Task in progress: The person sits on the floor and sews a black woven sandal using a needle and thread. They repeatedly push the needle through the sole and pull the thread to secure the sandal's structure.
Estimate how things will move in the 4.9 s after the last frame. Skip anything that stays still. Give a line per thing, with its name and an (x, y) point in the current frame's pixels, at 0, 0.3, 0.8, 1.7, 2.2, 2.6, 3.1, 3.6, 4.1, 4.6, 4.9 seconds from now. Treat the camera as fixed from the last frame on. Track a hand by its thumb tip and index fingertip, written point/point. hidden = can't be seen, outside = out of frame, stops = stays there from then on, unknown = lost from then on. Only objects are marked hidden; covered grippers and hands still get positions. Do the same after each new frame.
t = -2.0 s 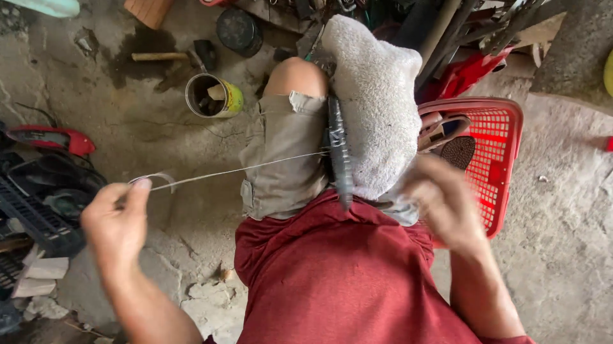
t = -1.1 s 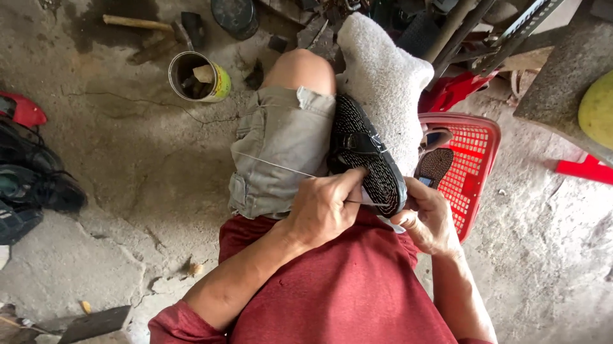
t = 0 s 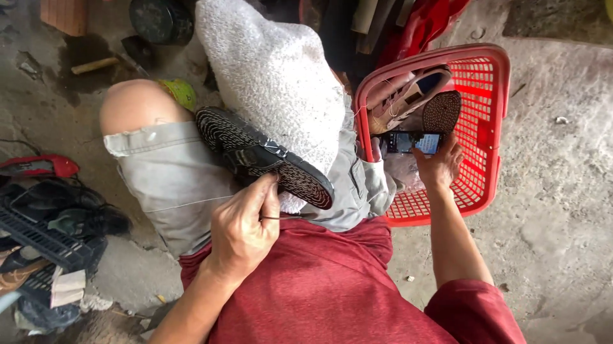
black woven sandal: (265, 158) (266, 158) (259, 165) (253, 169) (240, 188) (242, 181) (255, 166) (259, 169) (248, 180) (234, 193) (224, 192)
wooden-handled sewing awl: (278, 218) (278, 218) (273, 220) (267, 218) (247, 221) (254, 219) (257, 212) (259, 211) (254, 219) (211, 219) (202, 216)
white thread: (196, 202) (199, 201) (190, 205) (180, 209) (172, 217) (173, 215) (185, 206) (187, 206) (177, 217) (146, 233) (137, 233)
left hand: (271, 187)/(279, 180) (270, 186)/(276, 180) (267, 190)/(274, 182) (267, 194)/(274, 183) (255, 203)/(267, 195) (260, 203)/(272, 192) (263, 192)/(273, 180) (263, 190)/(274, 180) (260, 198)/(272, 189) (236, 202)/(249, 192) (227, 204)/(241, 186)
right hand: (414, 149)/(454, 132) (420, 144)/(461, 132) (440, 156)/(452, 139) (444, 144)/(443, 133) (315, 186)/(292, 167) (410, 120)/(421, 107) (407, 151)/(456, 130) (442, 153)/(459, 132) (444, 150)/(454, 133) (301, 190)/(279, 157) (300, 173)/(288, 180)

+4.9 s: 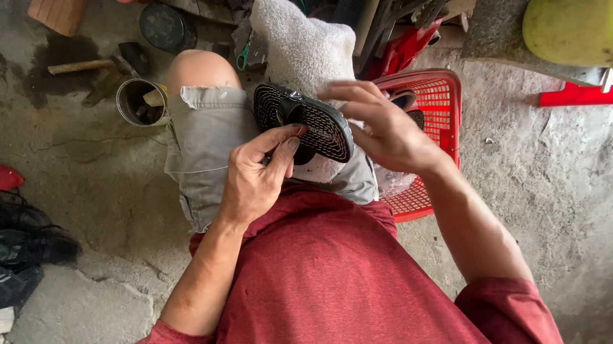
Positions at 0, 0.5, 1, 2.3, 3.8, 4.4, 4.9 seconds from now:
black woven sandal: (304, 122) (313, 121) (316, 122) (314, 118) (272, 136) stops
wooden-handled sewing awl: (266, 158) (286, 160) (303, 163) (322, 132) (291, 136) stops
white thread: (201, 171) (212, 169) (211, 170) (224, 157) (297, 136) (301, 129) (303, 130)
left hand: (295, 143)/(304, 130) (311, 144)/(320, 127) (296, 152)/(311, 140) (302, 161)/(323, 137) (251, 151)/(253, 160) (248, 151)/(248, 164) (248, 150)/(249, 163)
right hand: (352, 122)/(344, 127) (347, 139)/(333, 124) (361, 135)/(361, 156) (348, 135)/(354, 159) (307, 143)/(304, 124) (302, 143)/(303, 122) (310, 128)/(305, 126)

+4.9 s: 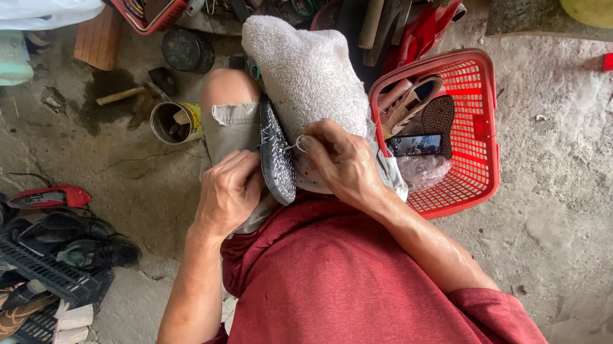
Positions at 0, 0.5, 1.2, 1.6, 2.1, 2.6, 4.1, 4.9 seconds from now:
black woven sandal: (277, 151) (275, 151) (276, 151) (275, 155) (271, 157) (275, 153) (309, 134) (311, 136)
wooden-handled sewing awl: (295, 146) (293, 147) (291, 149) (292, 154) (212, 192) (237, 189) (280, 156) (309, 151)
white thread: (302, 143) (308, 140) (291, 149) (288, 157) (234, 177) (295, 208) (301, 145) (209, 200)
left hand: (254, 165)/(255, 179) (254, 166)/(255, 177) (260, 165)/(260, 178) (258, 171)/(261, 178) (238, 190)/(213, 202) (259, 174)/(254, 153) (295, 151)/(285, 142) (306, 159)/(291, 183)
right hand: (308, 141)/(303, 139) (343, 129)/(332, 116) (305, 154)/(297, 142) (294, 164)/(283, 135) (298, 176)/(287, 161) (290, 228)/(303, 227) (337, 149)/(337, 148) (334, 147)/(335, 146)

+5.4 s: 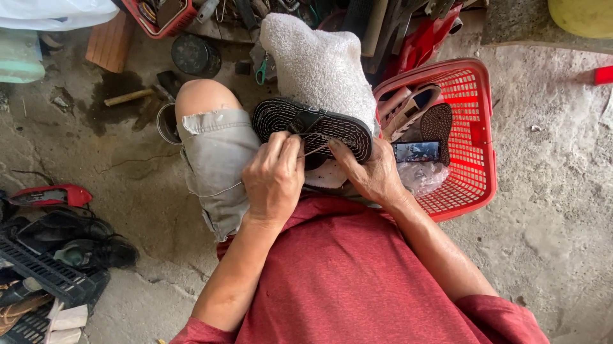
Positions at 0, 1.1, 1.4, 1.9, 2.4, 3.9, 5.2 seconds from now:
wooden-handled sewing awl: (312, 151) (306, 150) (308, 184) (311, 185) (322, 184) (341, 145) (323, 153)
white thread: (216, 193) (306, 139) (230, 161) (232, 157) (230, 155) (252, 146) (247, 140)
left hand: (298, 146)/(298, 146) (298, 159)/(303, 156) (311, 168)/(323, 157) (313, 165)/(325, 153) (318, 161)/(331, 150) (321, 173)/(339, 151) (297, 174)/(326, 153)
right hand: (337, 140)/(339, 136) (353, 153)/(364, 167) (351, 172)/(352, 153) (432, 120)/(415, 141) (364, 142)/(368, 157) (362, 148)/(361, 161) (339, 172)/(345, 160)

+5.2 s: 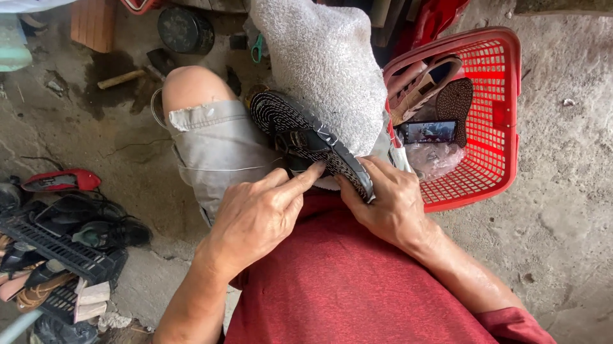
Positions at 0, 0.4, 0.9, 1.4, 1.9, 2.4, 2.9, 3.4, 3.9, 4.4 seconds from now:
black woven sandal: (311, 145) (306, 143) (274, 154) (272, 156) (275, 154) (276, 158) (265, 162) (260, 161) (295, 138) (300, 131)
wooden-handled sewing awl: (323, 163) (314, 164) (310, 157) (295, 172) (295, 160) (295, 166) (210, 197) (229, 197) (253, 196) (304, 172)
white thread: (230, 169) (230, 169) (230, 169) (227, 172) (213, 172) (213, 175) (228, 186) (197, 183) (192, 192) (197, 192)
left hand: (293, 188)/(326, 163) (292, 181)/(314, 168) (251, 179)/(258, 191) (248, 179)/(260, 191) (259, 178)/(265, 186) (270, 184)/(266, 185) (234, 200)/(208, 213) (212, 201)/(239, 207) (265, 188)/(273, 182) (309, 166)/(313, 163)
right hand: (341, 179)/(348, 166) (322, 183)/(332, 167) (369, 142)/(381, 133) (305, 185)/(305, 181) (306, 165)/(294, 156) (313, 176)/(303, 174) (307, 175)/(298, 174) (309, 206)/(317, 195) (332, 182)/(325, 144) (350, 159)/(350, 163)

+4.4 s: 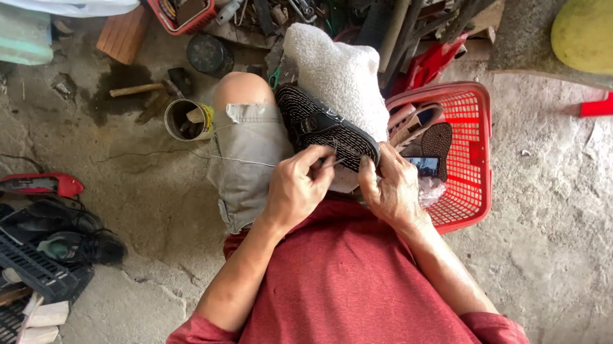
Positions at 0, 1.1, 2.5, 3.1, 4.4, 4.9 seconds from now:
black woven sandal: (328, 129) (331, 126) (339, 130) stops
wooden-handled sewing awl: (329, 164) (342, 170) (128, 238) (333, 166) (346, 165) (354, 163)
white thread: (244, 161) (241, 169) (240, 179) (258, 144) (276, 131) (280, 128)
left hand: (333, 159)/(337, 157) (339, 163)/(324, 173) (92, 230)/(101, 235) (338, 152)/(340, 141) (360, 149)/(360, 154) (368, 148)/(359, 160)
right hand: (368, 157)/(366, 162) (378, 146)/(379, 168) (393, 140)/(393, 158) (405, 141)/(398, 145) (461, 125)/(443, 146) (403, 145)/(376, 142)

